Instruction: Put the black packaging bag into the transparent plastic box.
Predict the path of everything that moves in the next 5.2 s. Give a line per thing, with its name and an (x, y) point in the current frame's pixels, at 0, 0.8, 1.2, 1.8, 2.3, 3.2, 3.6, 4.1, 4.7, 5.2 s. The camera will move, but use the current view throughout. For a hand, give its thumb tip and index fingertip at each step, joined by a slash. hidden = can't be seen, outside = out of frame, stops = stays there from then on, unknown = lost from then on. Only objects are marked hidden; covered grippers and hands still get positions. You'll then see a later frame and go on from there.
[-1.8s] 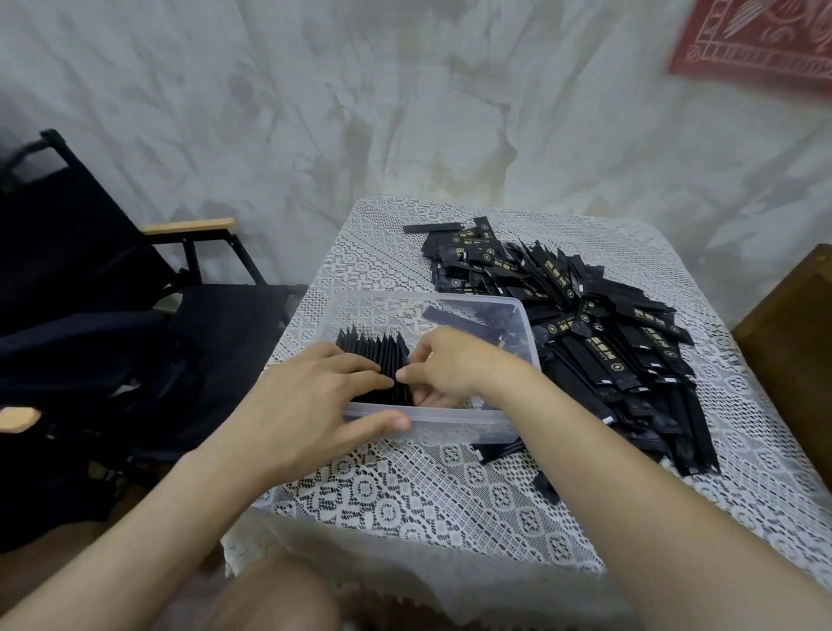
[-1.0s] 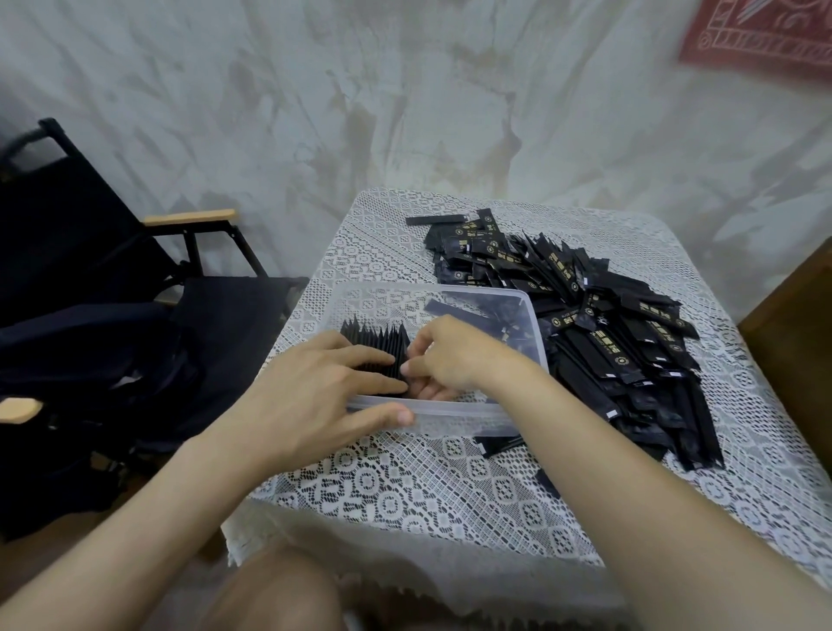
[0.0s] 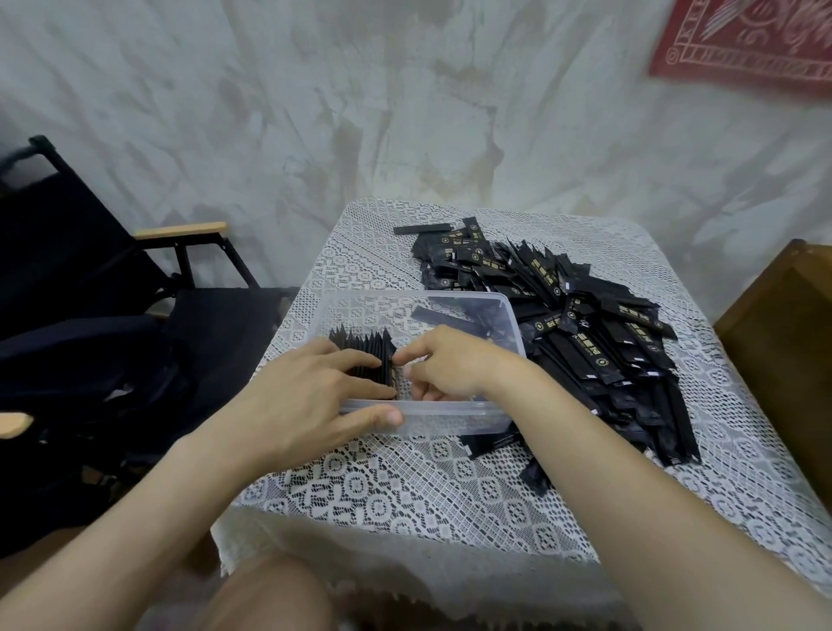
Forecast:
second bunch of black packaging bags: hidden hidden hidden hidden (572, 379) (571, 388) (561, 398) (571, 388) (550, 403) (570, 381)
left hand: (402, 409)/(403, 389) (404, 429)/(411, 394) (405, 426)/(409, 395) (408, 426)/(403, 395) (414, 428)/(411, 397) stops
right hand: (406, 364)/(392, 352) (418, 369)/(398, 359) (406, 376)/(390, 365) (429, 347)/(410, 338) (565, 363)/(588, 367) (554, 381)/(587, 398) (545, 385)/(582, 386) (561, 385)/(563, 383) (523, 401)/(564, 390) (556, 372)/(549, 375)

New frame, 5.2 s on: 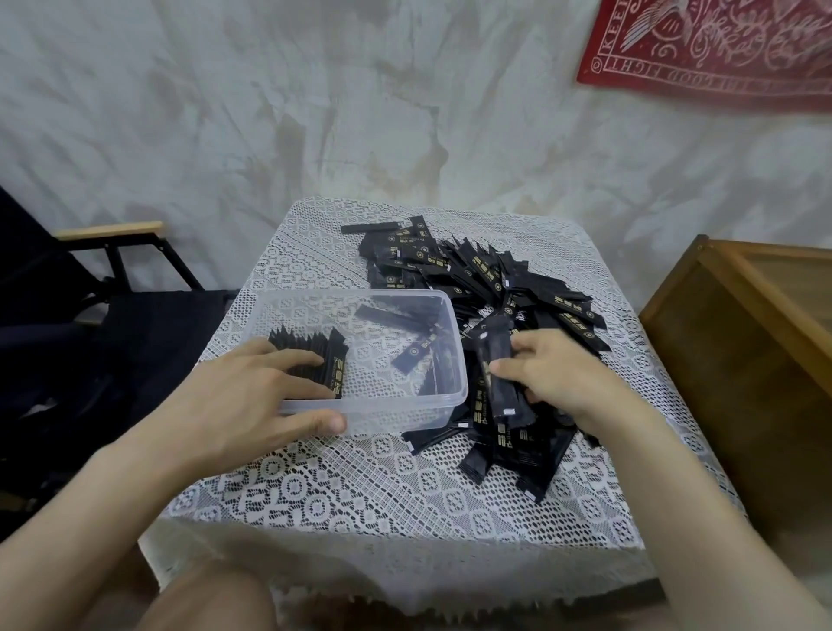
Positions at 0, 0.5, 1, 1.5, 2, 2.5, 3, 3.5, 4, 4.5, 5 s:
second bunch of black packaging bags: (503, 372) (370, 360) (348, 365) (340, 362) (334, 357) (335, 359) (336, 357) (344, 361) stops
third bunch of black packaging bags: hidden hidden hidden hidden hidden hidden hidden hidden (515, 364) (503, 380) (505, 371)
left hand: (347, 419)/(351, 394) (344, 418)/(344, 390) (348, 417)/(340, 377) (343, 420)/(347, 382) (341, 424)/(352, 391) stops
right hand: (492, 364)/(486, 367) (360, 360)/(381, 361) (355, 361)/(365, 365) (355, 369)/(354, 372) (343, 375)/(347, 378) (362, 370)/(345, 373) (369, 372)/(344, 372) (392, 313)/(371, 314) (520, 344)/(547, 356) (491, 376)/(514, 391) (496, 367)/(510, 373)

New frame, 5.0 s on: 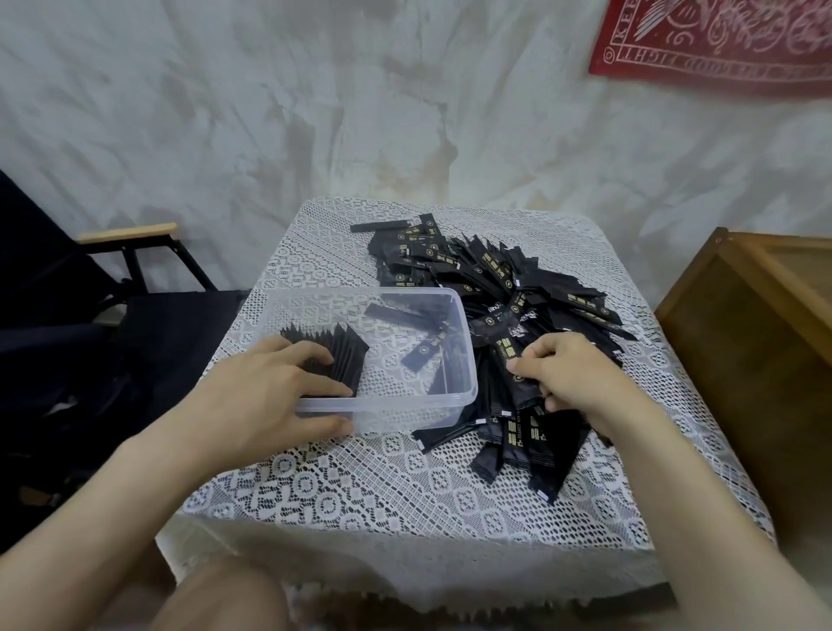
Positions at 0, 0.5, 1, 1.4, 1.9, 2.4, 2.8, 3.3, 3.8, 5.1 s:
third bunch of black packaging bags: (516, 368) (501, 377) (502, 366) (503, 370) (482, 294) (369, 357) (370, 360) (369, 361) stops
left hand: (359, 425)/(362, 391) (360, 424)/(361, 393) (360, 424)/(363, 394) (359, 424)/(360, 394) (357, 423)/(362, 391) (354, 420)/(361, 384) (356, 419)/(363, 380) (357, 419)/(363, 380) (356, 419)/(364, 378) (351, 419)/(362, 364)
right hand: (506, 364)/(521, 370) (486, 371)/(520, 376) (481, 375)/(508, 376) (475, 377)/(504, 379) (469, 302)/(474, 314) (355, 365)/(383, 371) (370, 345)/(390, 366) (374, 354)/(391, 370) (373, 347)/(389, 368) (394, 363)/(380, 368)

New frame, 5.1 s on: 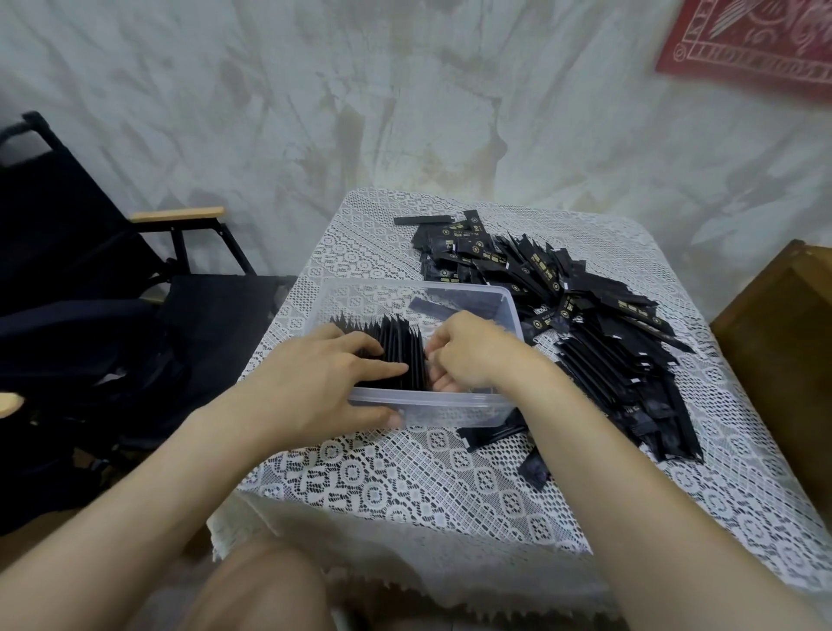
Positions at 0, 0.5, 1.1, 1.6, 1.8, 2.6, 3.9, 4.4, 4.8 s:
left hand: (405, 412)/(411, 357) (415, 419)/(413, 359) (425, 419)/(426, 346) (431, 411)/(428, 359) (432, 416)/(431, 367) (436, 428)/(431, 394) (457, 411)/(430, 402) (453, 390)/(429, 412) (456, 383)/(437, 398)
right hand: (440, 359)/(427, 363) (454, 348)/(433, 351) (428, 345)/(441, 359) (445, 351)/(430, 357) (453, 351)/(426, 358) (452, 363)/(420, 366) (609, 328)/(591, 334) (550, 383)/(591, 366) (574, 368)/(593, 367)

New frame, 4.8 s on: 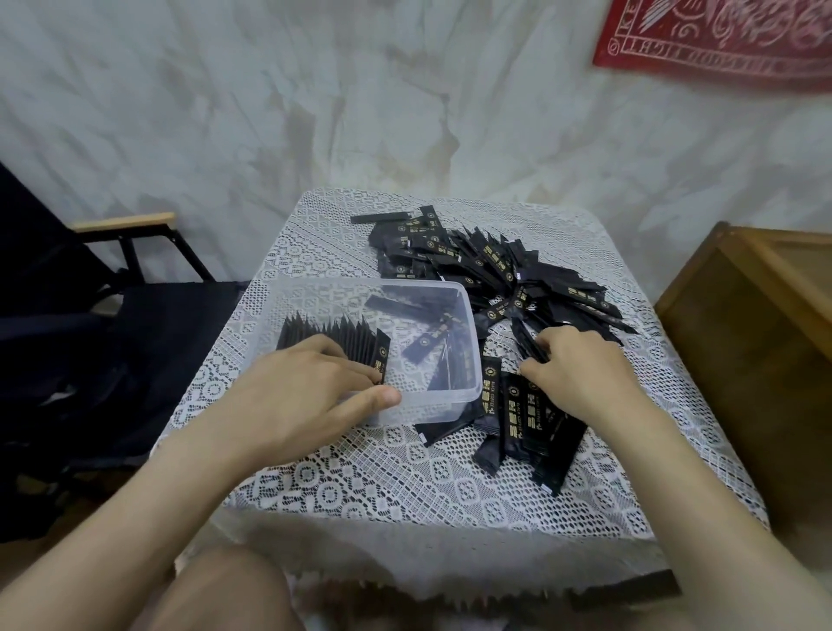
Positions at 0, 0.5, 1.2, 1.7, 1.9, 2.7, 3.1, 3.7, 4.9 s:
fourth bunch of black packaging bags: (534, 351) (544, 328) (387, 344) (390, 351) stops
left hand: (396, 377)/(390, 393) (397, 375)/(382, 397) (393, 378)/(371, 395) (396, 383)/(386, 385) (398, 384)/(386, 387) (397, 384)/(399, 379) (397, 384)/(397, 380) (401, 385)/(392, 383) (411, 410)/(389, 398)
right hand: (525, 356)/(543, 353) (532, 327)/(537, 333) (379, 349)/(406, 356) (405, 345)/(412, 353) (400, 340)/(407, 353) (418, 350)/(419, 359) (408, 343)/(415, 356) (417, 353)/(410, 352) (416, 350)/(404, 364)

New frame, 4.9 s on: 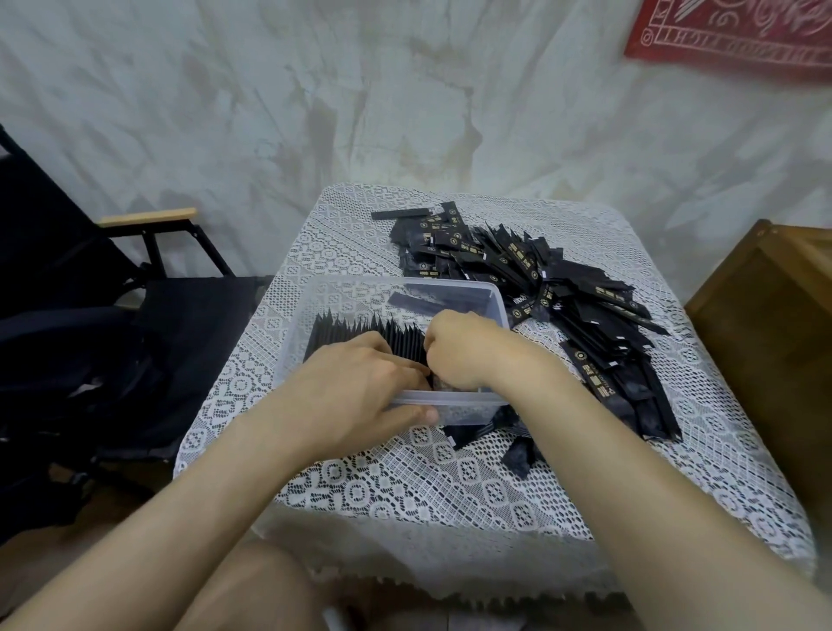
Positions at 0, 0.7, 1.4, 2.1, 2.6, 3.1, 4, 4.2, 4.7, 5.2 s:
fifth bunch of black packaging bags: hidden (552, 415) (543, 414) (549, 376) (515, 389) (527, 379) (518, 382) (514, 381) (517, 379) (534, 379)
left hand: (441, 410)/(416, 396) (448, 410)/(431, 398) (449, 411)/(440, 398) (447, 411)/(436, 400) (447, 412)/(439, 396) (447, 411)/(437, 396) (449, 411)/(440, 397) (447, 412)/(439, 396) (448, 410)/(435, 400) (445, 410)/(434, 401)
right hand: (443, 348)/(430, 363) (544, 387)/(582, 404) (519, 400)/(562, 406) (529, 359)/(534, 368) (493, 370)/(519, 370) (516, 363)/(557, 372) (501, 370)/(533, 379) (494, 369)/(501, 358) (499, 376)/(496, 360) (522, 368)/(514, 364)

